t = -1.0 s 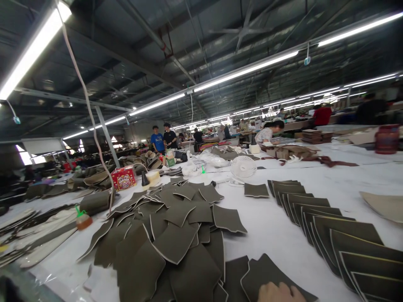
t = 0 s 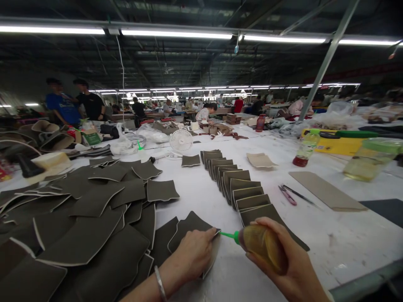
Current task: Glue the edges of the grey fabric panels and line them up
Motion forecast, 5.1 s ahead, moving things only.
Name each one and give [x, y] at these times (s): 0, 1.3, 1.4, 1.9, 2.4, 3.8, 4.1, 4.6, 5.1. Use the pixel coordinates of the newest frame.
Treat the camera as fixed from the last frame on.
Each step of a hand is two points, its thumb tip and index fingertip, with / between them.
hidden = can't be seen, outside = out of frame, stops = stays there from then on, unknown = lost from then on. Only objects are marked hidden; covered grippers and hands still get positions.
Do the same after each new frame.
glue squeeze bottle with green nozzle: [261, 244] [259, 243] [260, 245] [261, 244] [259, 264] [261, 270] [260, 274] [263, 241] [264, 258]
right hand: [252, 247]/[258, 224] [252, 246]/[255, 225] [252, 245]/[255, 225] [256, 250]/[259, 227] [254, 269]/[255, 241] [257, 278]/[256, 244] [256, 283]/[255, 246] [255, 247]/[261, 226] [256, 259]/[259, 233]

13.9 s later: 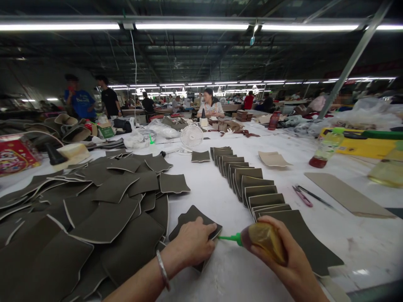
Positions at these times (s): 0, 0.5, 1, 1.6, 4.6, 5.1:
glue squeeze bottle with green nozzle: [263, 241] [258, 259] [257, 264] [263, 252] hidden [315, 227]
grey fabric panel: [158, 164] [158, 164] [158, 164] [158, 164] [168, 155] [209, 240]
left hand: [212, 241]/[218, 228] [211, 241]/[218, 229] [212, 241]/[218, 226] [214, 240]/[218, 226] [175, 159]/[173, 158] [194, 253]/[202, 255]
right hand: [256, 244]/[260, 225] [254, 258]/[257, 233] [251, 268]/[254, 239] [254, 259]/[259, 234] unknown

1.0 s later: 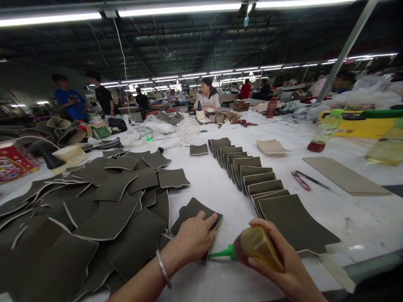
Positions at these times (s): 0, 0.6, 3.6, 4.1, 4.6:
glue squeeze bottle with green nozzle: [256, 247] [262, 236] hidden [311, 209] [322, 225]
grey fabric panel: [195, 223] [205, 220] hidden hidden [294, 210]
grey fabric panel: [156, 159] [156, 159] [165, 150] [210, 229] [212, 242]
left hand: [212, 229]/[218, 215] [214, 229]/[218, 215] [172, 154]/[170, 153] [196, 242]/[203, 243] [238, 277]/[221, 226]
right hand: [251, 251]/[253, 225] [253, 243]/[258, 219] unknown

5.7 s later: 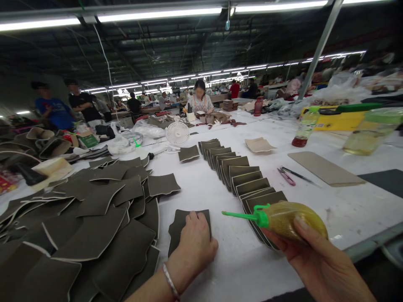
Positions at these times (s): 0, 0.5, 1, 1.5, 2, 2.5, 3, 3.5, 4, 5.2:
glue squeeze bottle with green nozzle: [291, 221] [283, 220] [265, 221] [249, 222] [253, 233] [242, 228] [246, 226] [246, 220] [247, 224] [249, 245]
left hand: [209, 239]/[203, 226] [197, 230]/[202, 231] [196, 233]/[206, 228] [193, 235]/[204, 230] [194, 235]/[204, 228] [198, 240]/[208, 227] [199, 238]/[210, 225] [201, 238]/[209, 227] [201, 238]/[210, 225] [205, 238]/[209, 224]
right hand: [295, 215]/[287, 206] [284, 218]/[277, 204] unknown

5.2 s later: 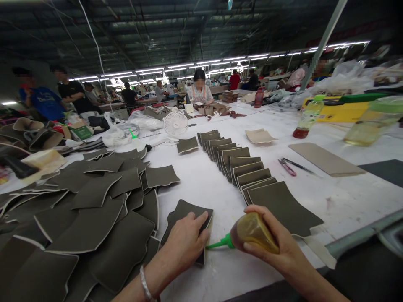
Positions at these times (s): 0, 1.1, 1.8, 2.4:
glue squeeze bottle with green nozzle: [252, 234] [254, 216] [252, 221] [253, 231]
right hand: [246, 242]/[247, 215] [245, 225]/[250, 203] [244, 227]/[247, 206] [245, 235]/[247, 211]

